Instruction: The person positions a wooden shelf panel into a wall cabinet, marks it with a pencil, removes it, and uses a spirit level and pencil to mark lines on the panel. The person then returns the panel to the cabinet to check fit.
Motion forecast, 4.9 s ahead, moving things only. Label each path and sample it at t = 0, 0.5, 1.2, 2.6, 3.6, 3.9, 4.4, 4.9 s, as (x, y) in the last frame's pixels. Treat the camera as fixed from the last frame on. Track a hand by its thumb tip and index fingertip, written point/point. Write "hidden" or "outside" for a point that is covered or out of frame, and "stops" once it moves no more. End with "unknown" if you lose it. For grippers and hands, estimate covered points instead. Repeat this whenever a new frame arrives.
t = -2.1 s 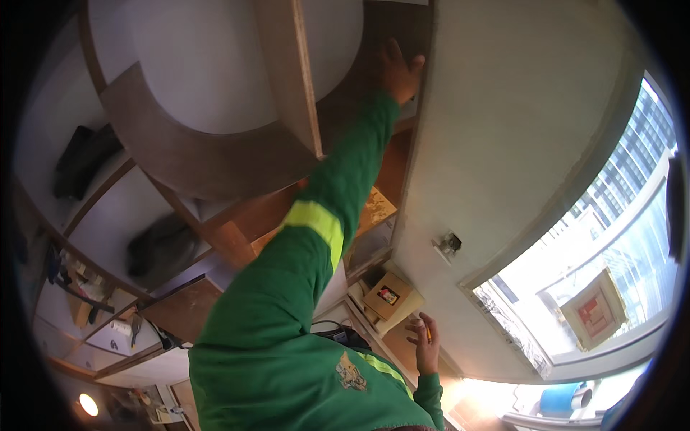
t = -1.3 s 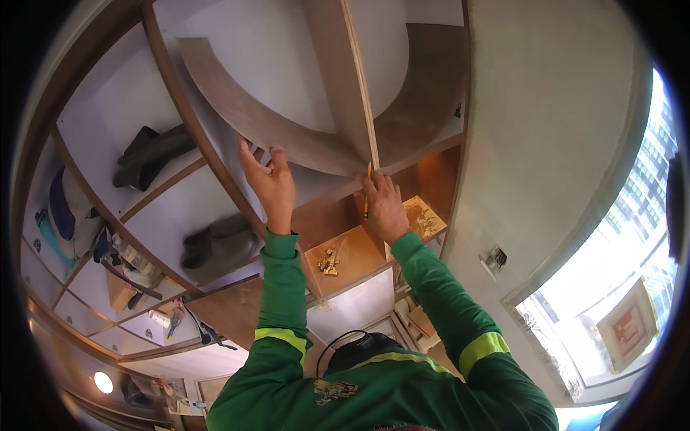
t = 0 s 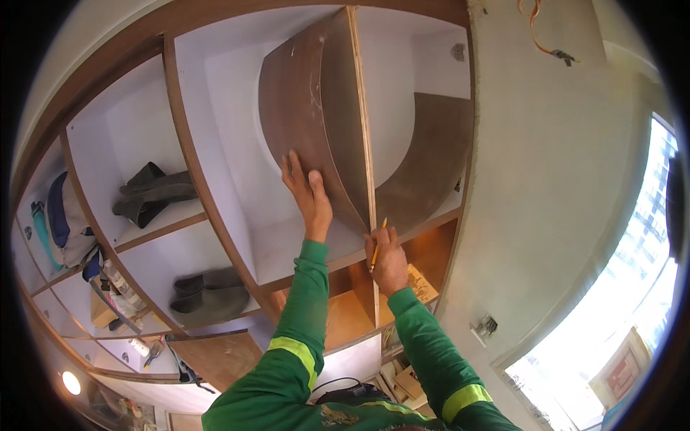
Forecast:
brown wood-grain laminate sheet: (307, 124) (350, 115) (340, 124) (350, 122) (347, 123) (348, 124) (342, 130) (345, 125)
yellow pencil: (377, 246) (390, 241) (389, 45) (389, 43) (392, 66) (381, 64) (380, 68) (384, 41)
left hand: (315, 171)/(291, 154) (357, 136)/(338, 119) (350, 63)/(349, 45) (346, 56)/(346, 40) (353, 63)/(340, 42) (343, 60)/(327, 43) (353, 77)/(350, 51) (346, 73)/(342, 54)
right hand: (370, 241)/(376, 238) (379, 232)/(388, 228) (359, 40)/(375, 49) (357, 39)/(368, 43) (366, 57)/(376, 63) (360, 55)/(375, 56) (362, 52)/(374, 62) (365, 25)/(378, 44)

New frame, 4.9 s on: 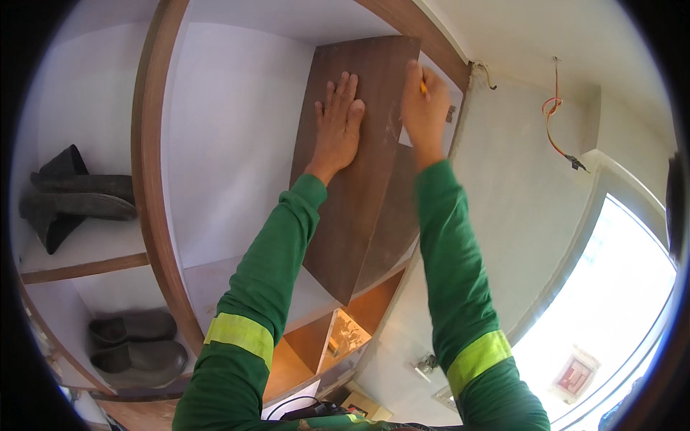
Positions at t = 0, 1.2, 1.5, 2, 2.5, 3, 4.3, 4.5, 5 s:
brown wood-grain laminate sheet: (356, 167) (353, 173) (350, 175) (353, 174) (344, 173) (336, 195) (324, 152) (317, 144) (311, 138)
yellow pencil: (424, 88) (430, 94) (410, 125) (407, 148) (389, 191) (382, 198) (422, 112) (415, 89) (409, 64)
left hand: (359, 104)/(353, 80) (363, 103)/(354, 78) (373, 110)/(352, 79) (370, 107)/(352, 78) (333, 167)/(311, 144) (323, 222)/(289, 208) (363, 63)/(342, 46) (362, 51)/(347, 43) (357, 43)/(357, 40)
right hand: (415, 64)/(412, 88) (414, 72)/(418, 96) (389, 113)/(405, 131) (389, 125)/(402, 144) (373, 168)/(387, 177) (369, 174)/(381, 176) (427, 107)/(419, 100) (418, 85)/(411, 79) (411, 56)/(406, 56)

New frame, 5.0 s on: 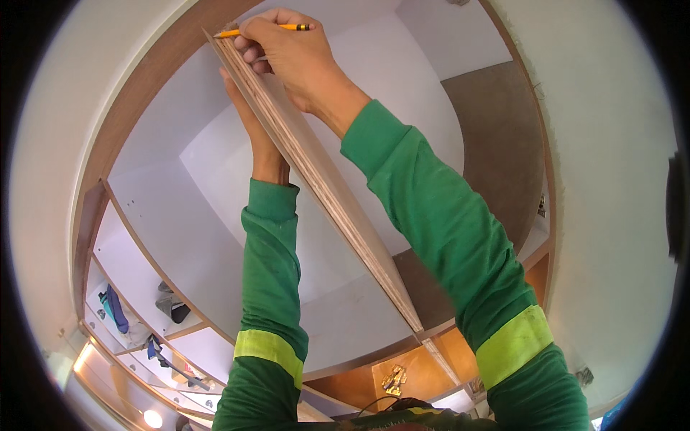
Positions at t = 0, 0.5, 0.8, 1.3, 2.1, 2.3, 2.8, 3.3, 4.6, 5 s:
brown wood-grain laminate sheet: (296, 172) (303, 194) (335, 224) (350, 223) (365, 219) (358, 232) (340, 340) hidden hidden hidden
yellow pencil: (264, 30) (331, 116) (401, 235) (447, 311) (437, 311) (398, 302) outside hidden hidden hidden
left hand: (224, 78)/(252, 53) (235, 101)/(259, 77) (313, 186)/(306, 149) (360, 258)/(369, 235) (364, 261)/(372, 235) (366, 268)/(371, 237) (286, 325)/(279, 284) outside/(459, 421) unknown
right hand: (247, 28)/(245, 35) (314, 122)/(315, 135) (385, 228)/(384, 234) (433, 312)/(430, 313) (421, 316)/(426, 313) (375, 300)/(390, 282) outside unknown

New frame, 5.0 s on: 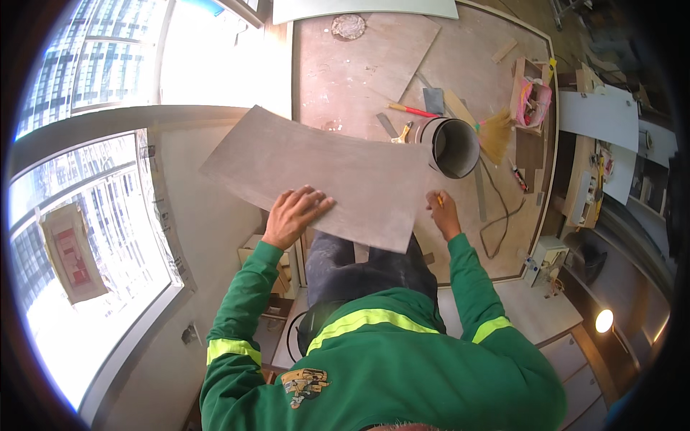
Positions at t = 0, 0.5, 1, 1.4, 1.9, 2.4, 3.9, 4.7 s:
brown wood-grain laminate sheet: (318, 178) (327, 172) (348, 184) (358, 201) (345, 198) (324, 173) (315, 133) (240, 169)
yellow pencil: (440, 200) (439, 201) (416, 236) (401, 257) (391, 313) outside (526, 249) (386, 176)
left hand: (310, 212)/(332, 199) (309, 213)/(330, 207) (304, 216)/(309, 217) (319, 215)/(326, 217) (309, 214)/(315, 208) (291, 187)/(297, 182) (281, 188)/(281, 169) (259, 225)/(258, 211)
right hand: (431, 193)/(430, 195) (417, 191)/(414, 180) (374, 211)/(379, 205) (378, 235)/(384, 231) (370, 243)/(370, 245) outside (524, 247)/(522, 230) (362, 183)/(361, 174)

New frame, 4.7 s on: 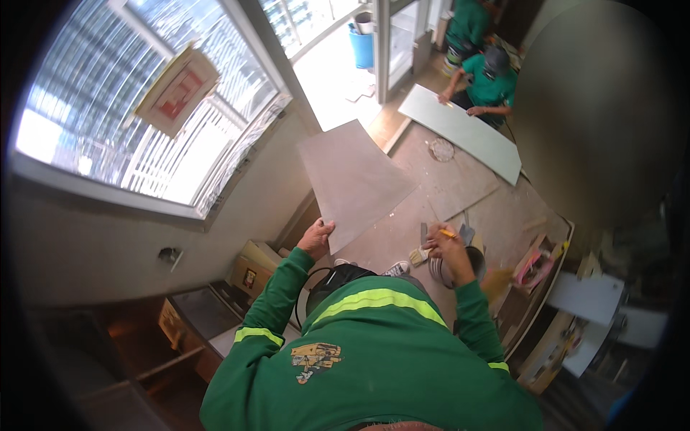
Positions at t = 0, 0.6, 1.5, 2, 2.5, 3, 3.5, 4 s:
brown wood-grain laminate sheet: (350, 181) (315, 240) (245, 292) (257, 288) (256, 292) (259, 326) (261, 317) (279, 311)
left hand: (333, 222)/(335, 215) (338, 260)/(342, 260) (318, 338)/(315, 339) (336, 343)/(337, 346) (338, 338)/(342, 344) (324, 351)/(325, 336) (309, 347)/(305, 335) (306, 346)/(308, 336)
right hand: (438, 229)/(434, 228) (345, 232)/(345, 234) (248, 255)/(257, 253) (256, 249)/(261, 248) (239, 255)/(242, 247) (224, 278)/(228, 277) (224, 276)/(228, 276) (250, 243)/(255, 237)

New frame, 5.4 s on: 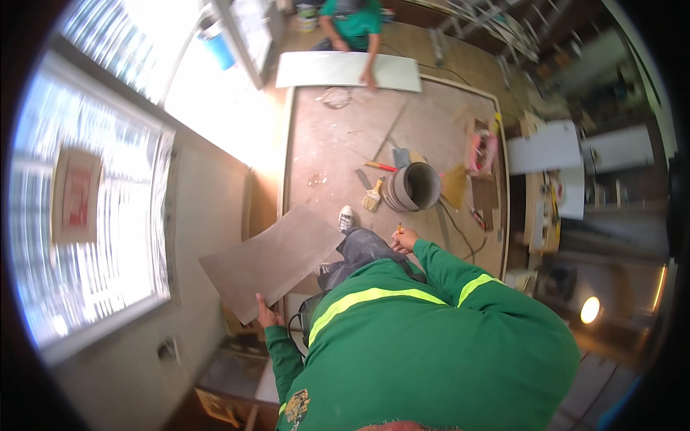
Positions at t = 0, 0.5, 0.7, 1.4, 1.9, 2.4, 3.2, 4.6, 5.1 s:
brown wood-grain laminate sheet: (272, 259) (291, 170) (314, 140) (365, 103) (365, 95) (356, 72) (401, 37) (509, 33) (521, 31)
yellow pencil: (400, 230) (431, 259) (428, 269) hidden hidden hidden hidden hidden hidden
left hand: (257, 294)/(262, 294) (268, 184)/(259, 179) (290, 146)/(282, 142) (338, 87)/(330, 86) (336, 80)/(331, 79) (322, 55)/(318, 57) (372, 12)/(367, 19) (495, 6)/(490, 11) (514, 13)/(507, 12)
right hand: (394, 235)/(392, 236) (426, 259)/(422, 262) (421, 264)/(418, 266) (372, 278)/(368, 277) (385, 266)/(380, 266) (392, 252)/(383, 250) (445, 207)/(439, 211) (507, 145)/(497, 143) (498, 130)/(494, 133)

